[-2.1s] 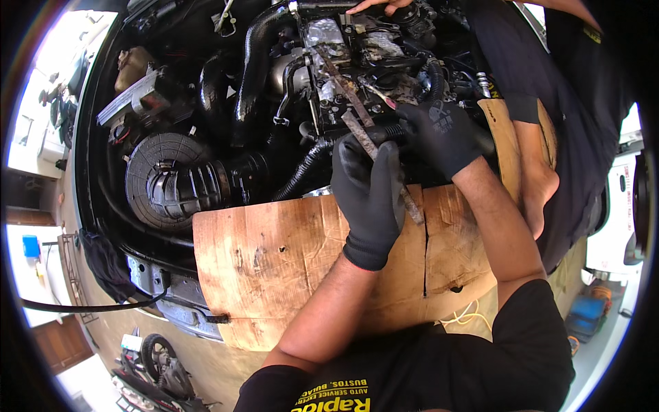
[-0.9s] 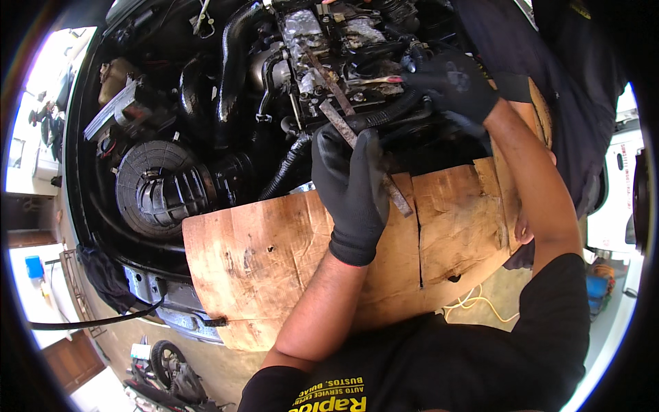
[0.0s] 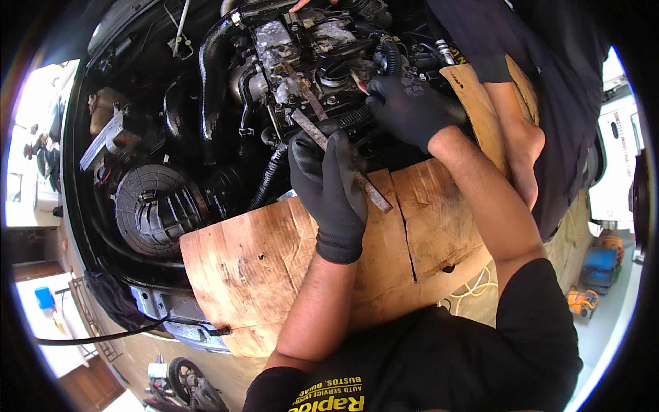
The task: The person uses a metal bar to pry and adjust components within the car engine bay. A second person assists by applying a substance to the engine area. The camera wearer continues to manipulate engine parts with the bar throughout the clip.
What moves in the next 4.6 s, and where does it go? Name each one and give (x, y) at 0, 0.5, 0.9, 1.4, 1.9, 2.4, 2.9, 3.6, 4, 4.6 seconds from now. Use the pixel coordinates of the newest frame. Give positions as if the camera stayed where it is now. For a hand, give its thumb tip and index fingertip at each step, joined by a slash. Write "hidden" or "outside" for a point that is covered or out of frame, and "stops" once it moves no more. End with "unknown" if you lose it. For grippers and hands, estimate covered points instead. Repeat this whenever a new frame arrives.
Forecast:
long rusty metal lever bar: (310, 129) (305, 127) (306, 127) (309, 129) (307, 128) (314, 126) (303, 124) (297, 128) (300, 125) (309, 124)
pink and white toothbrush: (358, 81) (352, 97) (352, 97) (362, 81) (375, 90) (376, 92) (354, 91) (359, 99) (369, 82) (354, 86)
left hand: (339, 142)/(330, 127) (334, 141)/(328, 128) (336, 137)/(332, 130) (336, 140)/(332, 127) (335, 142)/(326, 127) (344, 148)/(340, 132) (330, 134)/(326, 127) (315, 131)/(315, 124) (323, 134)/(320, 127) (342, 144)/(334, 130)
right hand: (373, 98)/(377, 91) (360, 124)/(365, 121) (361, 127)/(363, 124) (380, 98)/(385, 91) (395, 101)/(393, 90) (392, 106)/(392, 92) (354, 104)/(349, 109) (391, 112)/(374, 94) (409, 90)/(381, 75) (401, 96)/(376, 84)

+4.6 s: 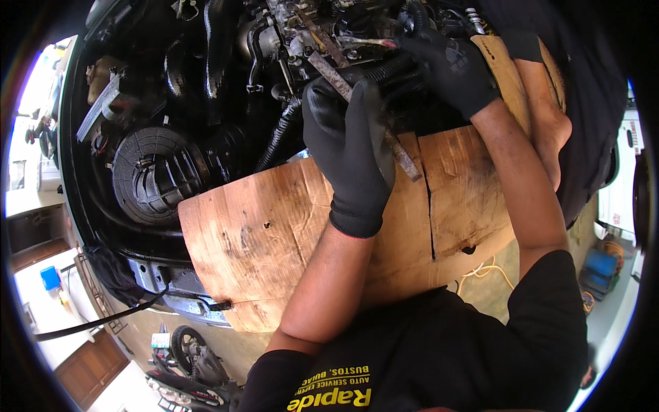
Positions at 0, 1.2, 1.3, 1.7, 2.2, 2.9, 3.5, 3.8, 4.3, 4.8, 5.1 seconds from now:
long rusty metal lever bar: (329, 74) (322, 76) (321, 76) (321, 74) (315, 77) (325, 78) (328, 79) (334, 79) (335, 78) stops
pink and white toothbrush: (378, 42) (353, 43) (354, 50) (349, 37) (354, 53) (392, 47) (400, 53) (401, 35) (395, 40) (403, 43) (404, 42)
left hand: (367, 99)/(359, 82) (351, 80)/(350, 76) (354, 82)/(351, 77) (355, 88)/(348, 77) (352, 85)/(339, 80) (360, 104)/(348, 81) (364, 104)/(353, 85) (367, 104)/(358, 79) (367, 93)/(357, 81) (372, 88)/(363, 77) (366, 82)/(367, 76)
right hand: (429, 58)/(403, 42) (372, 69)/(370, 63) (370, 74)/(366, 67) (371, 64)/(368, 57) (381, 60)/(379, 53) (438, 53)/(420, 43) (440, 63)/(426, 50) (426, 55)/(421, 50) (418, 63)/(413, 47) (410, 77)/(409, 79) (415, 67)/(413, 69)

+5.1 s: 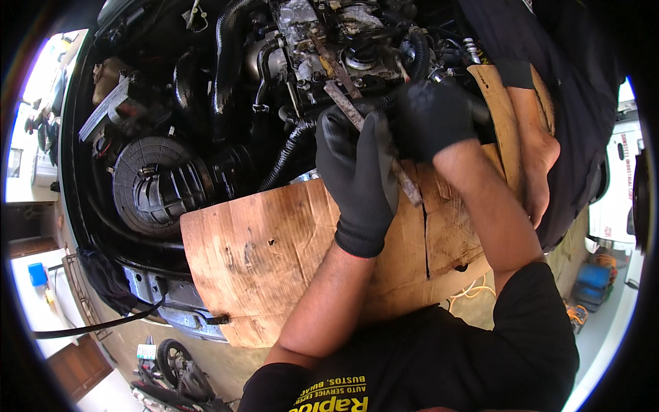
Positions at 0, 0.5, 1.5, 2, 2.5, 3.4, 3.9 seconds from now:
long rusty metal lever bar: (344, 104) (342, 106) (344, 105) (334, 107) (332, 104) (326, 108) (359, 112)
pink and white toothbrush: (403, 72) (387, 65) (403, 80) (407, 85) (408, 66) (385, 68) (374, 73)
left hand: (370, 113)/(370, 107) (373, 123)/(364, 112) (375, 120)/(367, 113) (365, 136)/(358, 110) (360, 120)/(354, 109) (354, 121)/(350, 112) (387, 130)/(377, 121)
right hand: (411, 96)/(409, 98) (405, 76)/(405, 68) (423, 100)/(417, 92) (434, 98)/(427, 84) (432, 64)/(415, 54) (418, 63)/(407, 55) (404, 68)/(393, 60)

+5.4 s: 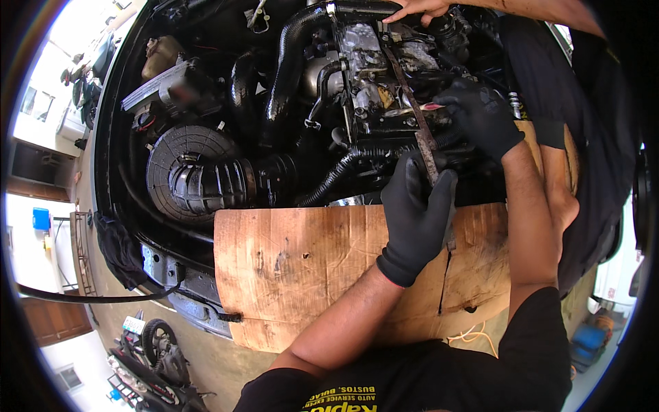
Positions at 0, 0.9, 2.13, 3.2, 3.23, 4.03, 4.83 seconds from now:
pink and white toothbrush: (422, 108) (408, 123) (401, 120) (404, 128) (402, 130) (402, 122) (411, 123)
right hand: (456, 102)/(445, 95) (440, 152)/(426, 126) (440, 157)/(432, 126) (430, 164)/(424, 124) (430, 166)/(422, 126) (433, 151)/(423, 117) (451, 154)/(435, 132)

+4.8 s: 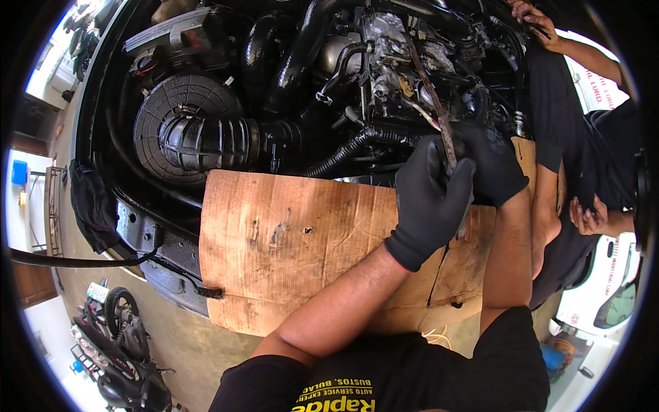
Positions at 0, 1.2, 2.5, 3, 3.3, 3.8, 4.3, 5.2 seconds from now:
long rusty metal lever bar: (446, 134) (445, 132) (439, 125) (437, 123) (442, 129) (428, 129) (425, 130) (427, 136)
pink and white toothbrush: (426, 116) (426, 107) (404, 66) (410, 56) (428, 60) (438, 66) (425, 57) (416, 52)
left hand: (462, 162)/(458, 152) (466, 161)/(459, 154) (457, 153)/(449, 139) (457, 152)/(449, 142) (461, 155)/(457, 149) (450, 154)/(444, 150) (444, 154)/(441, 143) (447, 161)/(441, 148)
right hand: (459, 153)/(448, 129) (467, 117)/(455, 104) (435, 60)/(415, 54) (437, 53)/(419, 47) (448, 63)/(432, 59) (466, 68)/(451, 60) (449, 61)/(431, 51) (437, 64)/(422, 49)

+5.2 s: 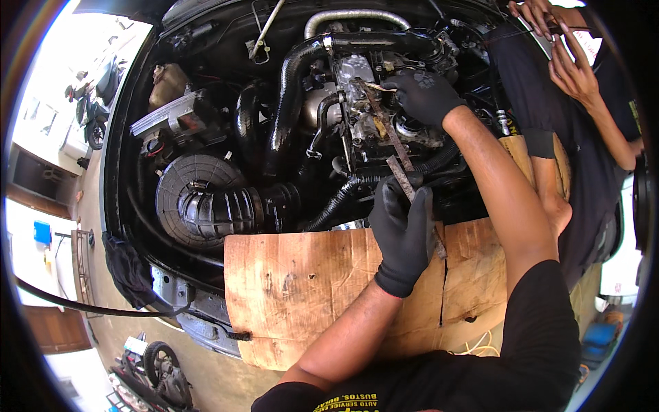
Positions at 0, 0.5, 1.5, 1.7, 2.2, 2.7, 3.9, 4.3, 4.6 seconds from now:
long rusty metal lever bar: (398, 174) (411, 165) (392, 174) (395, 174) (391, 172) (390, 170) (374, 170) (370, 169) (367, 172)
pink and white toothbrush: (384, 89) (397, 77) hidden hidden hidden hidden hidden hidden hidden
left hand: (422, 192)/(415, 181) (431, 186)/(424, 181) (415, 186)/(412, 179) (416, 187)/(412, 179) (413, 186)/(409, 176) (411, 185)/(409, 180) (396, 181)/(393, 174) (387, 180)/(386, 173) (387, 179)/(387, 177)
right hand: (406, 94)/(389, 83) (410, 79)/(395, 71) (421, 100)/(419, 98) (396, 103)/(394, 102) (393, 98)/(392, 93) (378, 86)/(377, 81) (385, 113)/(382, 105) (394, 130)/(392, 122) (402, 142)/(402, 141)

